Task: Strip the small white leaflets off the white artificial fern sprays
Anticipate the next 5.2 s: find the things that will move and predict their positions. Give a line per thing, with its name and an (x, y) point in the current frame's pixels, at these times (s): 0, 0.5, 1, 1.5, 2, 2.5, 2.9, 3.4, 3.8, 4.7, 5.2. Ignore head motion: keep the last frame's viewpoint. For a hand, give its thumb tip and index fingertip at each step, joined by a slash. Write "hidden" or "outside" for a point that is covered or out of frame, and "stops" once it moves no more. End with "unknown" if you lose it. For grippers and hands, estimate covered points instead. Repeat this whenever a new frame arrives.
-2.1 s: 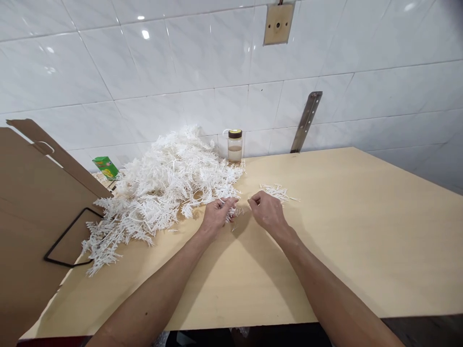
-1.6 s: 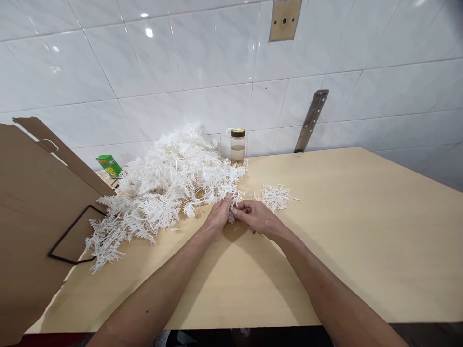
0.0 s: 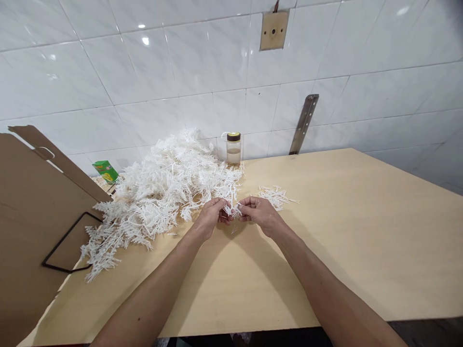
left hand: (230, 199)/(229, 206) (240, 210)/(232, 214) (237, 211)/(223, 217) (238, 211)/(227, 220) (239, 214)/(233, 219) (236, 211)/(228, 220) (236, 211)/(229, 220) (235, 213)/(231, 220) (233, 208)/(226, 218) (233, 211)/(228, 220) (234, 206)/(228, 215)
right hand: (235, 208)/(240, 207) (236, 209)/(241, 208) (237, 212)/(239, 209) (241, 211)/(240, 215) (254, 203)/(251, 205) (241, 208)/(242, 215) (241, 212)/(240, 216) (253, 203)/(251, 205) (235, 205)/(238, 218) (238, 212)/(239, 215) (255, 199)/(255, 202)

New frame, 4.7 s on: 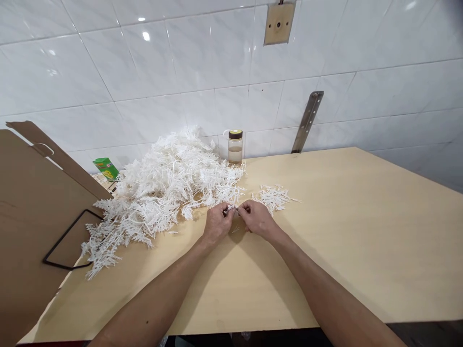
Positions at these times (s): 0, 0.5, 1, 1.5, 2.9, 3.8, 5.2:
left hand: (234, 210)/(230, 218) (236, 205)/(230, 214) (236, 209)/(237, 212) (236, 208)/(233, 215) (229, 210)/(226, 216) stops
right hand: (240, 211)/(240, 214) (257, 198)/(257, 201) (238, 209)/(240, 213) (240, 212)/(240, 217) (239, 210)/(237, 215) (236, 211)/(239, 217) (240, 216)/(240, 221)

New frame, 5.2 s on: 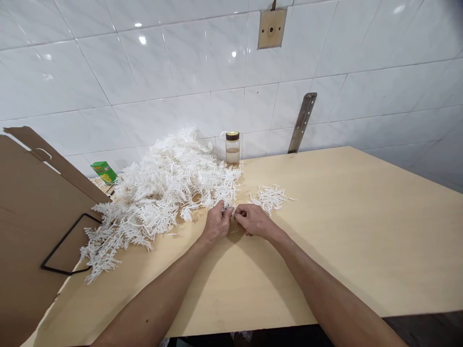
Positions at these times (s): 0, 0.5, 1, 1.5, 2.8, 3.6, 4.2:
left hand: (232, 208)/(226, 215) (231, 201)/(226, 209) (234, 206)/(230, 214) (233, 204)/(228, 213) (233, 210)/(234, 214) (230, 212)/(236, 213) (239, 207)/(235, 209)
right hand: (238, 217)/(239, 222) (244, 206)/(245, 207) (233, 205)/(235, 214) (235, 212)/(236, 215) (237, 200)/(239, 206) (235, 208)/(232, 208) (240, 203)/(239, 205)

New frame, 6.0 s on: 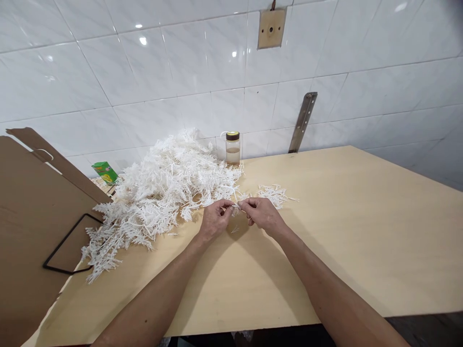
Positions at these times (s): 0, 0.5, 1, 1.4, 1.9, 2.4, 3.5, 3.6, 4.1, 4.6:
small white fern sprig: (236, 206) (234, 208) (234, 208) (235, 210) (234, 209) (234, 213) (239, 215) (240, 216) (234, 209) (233, 206)
left hand: (234, 208)/(235, 207) (232, 210)/(235, 209) (233, 210)/(235, 211) (232, 212)/(235, 214) (231, 211)/(234, 212) (230, 214)/(234, 216) (241, 214)/(240, 211) (242, 217)/(240, 212) (234, 212)/(236, 204) (232, 203)/(229, 205)
right hand: (240, 204)/(242, 213) (238, 208)/(236, 210) (238, 208)/(236, 211) (240, 208)/(238, 211) (238, 207)/(237, 212) (249, 204)/(247, 208) (250, 197)/(252, 200) (257, 197)/(257, 198) (238, 209)/(236, 209) (239, 204)/(242, 203)

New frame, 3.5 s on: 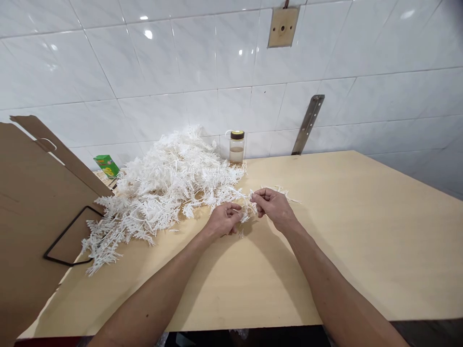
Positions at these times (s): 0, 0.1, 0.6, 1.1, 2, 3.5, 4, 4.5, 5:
small white fern sprig: (241, 214) (242, 215) (236, 208) (236, 205) (240, 209) (235, 214) (233, 214) (231, 211) (232, 209)
left hand: (243, 213)/(242, 210) (244, 216)/(242, 211) (236, 211)/(238, 203) (234, 201)/(232, 204) (242, 209)/(237, 213) (239, 205)/(234, 213) (237, 205)/(232, 211) (232, 201)/(228, 207) (232, 199)/(227, 206)
right hand: (253, 197)/(254, 200) (259, 197)/(260, 198) (241, 207)/(238, 208) (242, 203)/(245, 202) (241, 202)/(242, 207) (238, 212)/(241, 218) (238, 211)/(240, 219) (242, 205)/(242, 210) (256, 202)/(256, 202)

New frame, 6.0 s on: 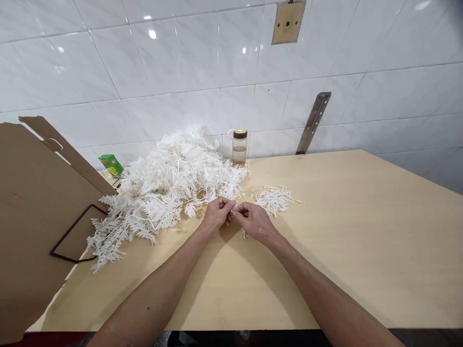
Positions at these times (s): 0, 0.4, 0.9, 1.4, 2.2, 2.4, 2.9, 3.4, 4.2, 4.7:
small white fern sprig: (232, 212) (234, 211) (233, 212) (233, 211) (233, 212) (231, 213) (231, 210) (230, 211) (238, 207) (252, 216)
left hand: (238, 201)/(232, 208) (240, 204)/(235, 209) (239, 206)/(232, 210) (236, 201)/(229, 205) (237, 204)/(231, 208) (236, 204)/(230, 209) (234, 201)/(228, 206) (237, 202)/(230, 206) (240, 206)/(237, 210) (251, 225)/(252, 228)
right hand: (236, 213)/(235, 218) (238, 213)/(238, 216) (236, 215)/(237, 219) (255, 202)/(255, 201) (237, 214)/(237, 218) (237, 215)/(236, 219) (253, 204)/(252, 203) (236, 213)/(235, 215) (263, 196)/(264, 198) (249, 201)/(249, 208)

